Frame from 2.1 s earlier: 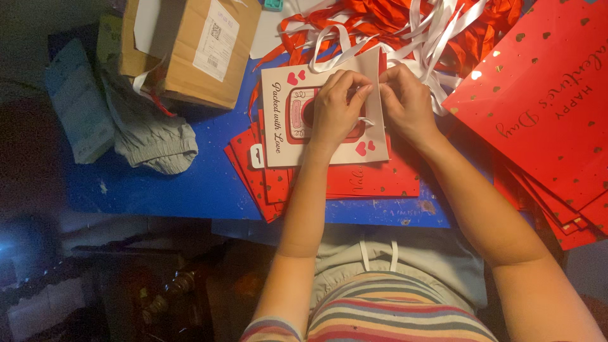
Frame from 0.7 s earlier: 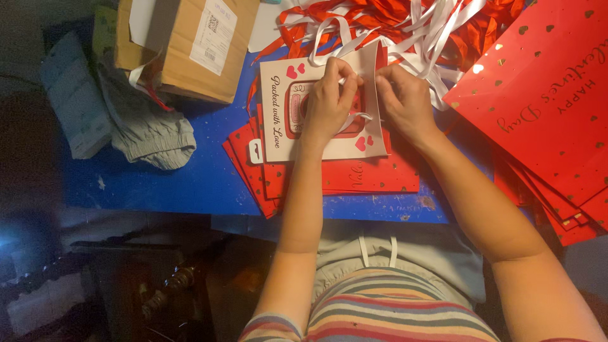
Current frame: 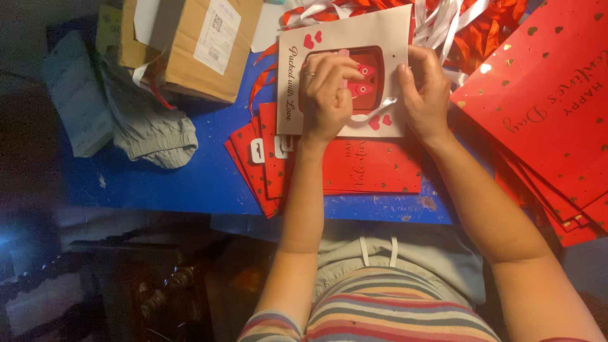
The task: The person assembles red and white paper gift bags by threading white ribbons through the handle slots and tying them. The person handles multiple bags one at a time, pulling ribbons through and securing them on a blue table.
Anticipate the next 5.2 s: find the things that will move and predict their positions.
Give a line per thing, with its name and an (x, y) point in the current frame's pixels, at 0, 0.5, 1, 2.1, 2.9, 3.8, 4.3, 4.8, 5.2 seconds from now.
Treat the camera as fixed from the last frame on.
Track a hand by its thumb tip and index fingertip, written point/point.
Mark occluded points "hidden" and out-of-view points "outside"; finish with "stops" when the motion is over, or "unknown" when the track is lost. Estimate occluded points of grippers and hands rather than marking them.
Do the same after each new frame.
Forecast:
white and red "Packed with Love" gift bag: (342, 76) (341, 78) (334, 77) (330, 76) stops
white ribbon handle: (359, 117) (310, 87) (303, 87) (297, 86) (300, 87) (315, 84) (381, 79) (380, 86) (395, 69)
left hand: (345, 81)/(355, 72) (392, 107)/(380, 95) (372, 89)/(362, 86) stops
right hand: (402, 64)/(404, 50) (407, 63)/(400, 53) (387, 84)/(378, 73) (383, 83)/(386, 81) (380, 87)/(380, 81) (393, 75)/(393, 64) (389, 78)/(393, 71) (378, 98)/(380, 82) (398, 70)/(400, 63)

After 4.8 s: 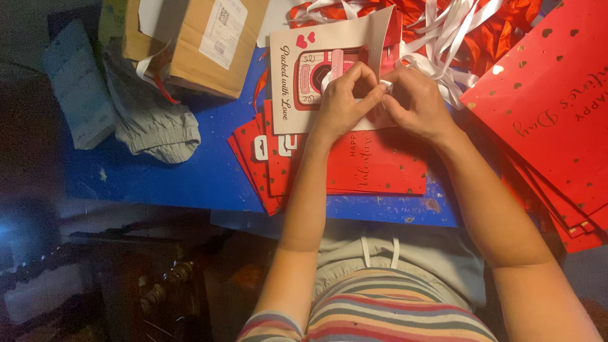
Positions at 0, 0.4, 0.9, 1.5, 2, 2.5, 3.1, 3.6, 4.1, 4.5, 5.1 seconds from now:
white ribbon handle: (387, 85) (403, 68) (395, 95) (406, 64) (398, 81) (381, 85) (376, 91) stops
left hand: (384, 88)/(371, 87) (383, 86)/(372, 87) (383, 87)/(371, 89) (382, 85)/(370, 87) (381, 86)/(368, 87) (383, 85)/(371, 89) (378, 96)/(373, 88) (376, 97)/(372, 86) (374, 96)/(372, 83) (372, 89)/(369, 77) (374, 89)/(367, 80)
right hand: (385, 97)/(387, 81) (406, 70)/(408, 62) (390, 99)/(387, 83) (405, 75)/(410, 58) (390, 82)/(394, 77) (384, 93)/(384, 76) (387, 91)/(389, 81) (391, 89)/(389, 81) (393, 90)/(391, 84) (385, 95)/(387, 83) (392, 91)/(391, 86)

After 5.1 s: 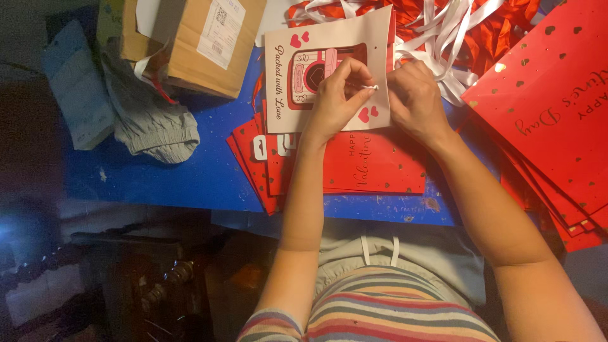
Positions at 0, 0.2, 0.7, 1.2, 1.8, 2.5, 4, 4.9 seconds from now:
white and red "Packed with Love" gift bag: (329, 73) (329, 73) (327, 72) (325, 73) (322, 73) (316, 72) (338, 56) (338, 69)
white ribbon handle: (373, 87) (373, 88) hidden hidden (395, 85) (401, 86) hidden hidden
white ribbon handle: hidden hidden hidden hidden hidden hidden (384, 65) (383, 79)
left hand: (373, 88)/(366, 79) (373, 89)/(368, 80) (373, 88)/(368, 81) (373, 90)/(368, 81) (366, 86)/(357, 66) (345, 79)/(339, 61) (388, 69)/(379, 58) (386, 83)/(382, 87)
right hand: (391, 89)/(390, 84) (392, 89)/(388, 84) (393, 92)/(386, 83) (391, 88)/(384, 80) (417, 62)/(408, 57) (391, 102)/(383, 97) (397, 75)/(391, 70) (393, 78)/(393, 63)

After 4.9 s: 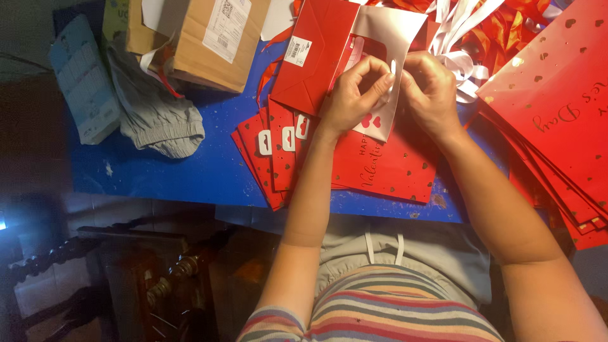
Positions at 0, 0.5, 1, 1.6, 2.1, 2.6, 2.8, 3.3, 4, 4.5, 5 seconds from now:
white and red "Packed with Love" gift bag: (344, 65) (350, 68) (350, 65) (356, 73) (340, 76) (341, 75) (340, 76) (344, 75) (340, 74) (341, 72) (343, 58)
white ribbon handle: (390, 74) (398, 75) (386, 81) (385, 79) (373, 99) (373, 90) (365, 77) (374, 72) (370, 72) (375, 62) (345, 65)
left hand: (393, 78)/(389, 83) (397, 82)/(394, 85) (385, 70)/(381, 75) (378, 73)/(378, 76) (385, 69)/(381, 70) (374, 59)/(370, 59) (385, 67)/(379, 62) (393, 71)/(384, 64) (385, 67)/(381, 56) (397, 70)/(378, 50) (448, 295)/(476, 281)
right hand: (400, 74)/(401, 59) (405, 75)/(410, 70) (408, 65)/(411, 62) (417, 63)/(415, 63) (398, 75)/(397, 70) (398, 75)/(395, 73) (396, 75)/(395, 73) (404, 70)/(403, 66) (397, 76)/(396, 67) (405, 71)/(401, 65) (409, 52)/(403, 52)

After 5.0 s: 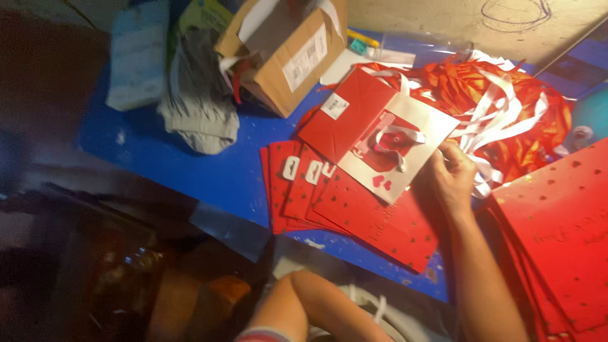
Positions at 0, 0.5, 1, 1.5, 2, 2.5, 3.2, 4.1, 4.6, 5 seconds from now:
white and red "Packed with Love" gift bag: (376, 134) (374, 134) (377, 139) (377, 141) (379, 142) (377, 141) (378, 143) (379, 144) (388, 144) (395, 143)
white ribbon handle: (382, 144) (382, 144) (414, 148) (407, 159) (407, 151) (410, 159) (410, 164) (411, 172) (400, 162) (387, 133)
left hand: outside outside (431, 155)/(432, 141) (425, 146)/(414, 140) (421, 144)/(417, 138) (422, 144)/(415, 143) (428, 153)/(432, 146) (425, 159)/(434, 150) (403, 123)/(407, 116) (434, 173)/(427, 165)
right hand: (433, 151)/(428, 149) (431, 151)/(427, 148) (430, 156)/(427, 150) (433, 156)/(431, 151) (436, 155)/(434, 152) (434, 157)/(433, 152) (435, 158)/(437, 155) (439, 158)/(442, 156) (444, 154)/(451, 144) (459, 154)/(455, 143)

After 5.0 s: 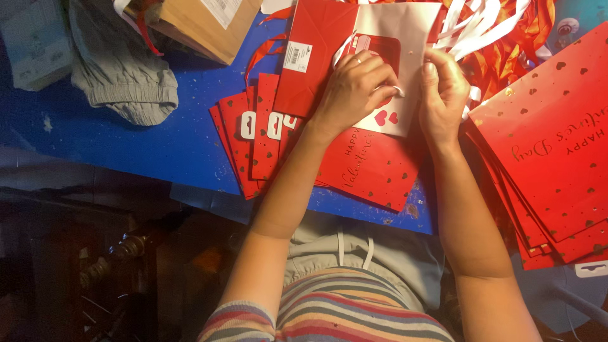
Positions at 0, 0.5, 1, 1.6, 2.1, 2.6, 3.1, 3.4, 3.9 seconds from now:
white and red "Packed with Love" gift bag: (354, 65) (339, 62) (337, 64) stops
white ribbon handle: (342, 53) (325, 55) (325, 55) (324, 60) (326, 59) (397, 73) (326, 60) (364, 88) (383, 87)
left hand: (400, 92)/(391, 84) (379, 80)/(370, 74) (387, 82)/(373, 81) (394, 91)/(367, 88) (389, 87)/(370, 88) (387, 85)/(369, 86) (389, 80)/(373, 82) (381, 89)/(371, 84) (380, 90)/(374, 86)
right hand: (425, 63)/(420, 52) (395, 88)/(390, 71) (393, 88)/(390, 73) (390, 89)/(389, 81) (402, 85)/(403, 69) (408, 72)/(410, 65) (398, 82)/(405, 79) (391, 99)/(394, 74) (401, 78)/(406, 74)

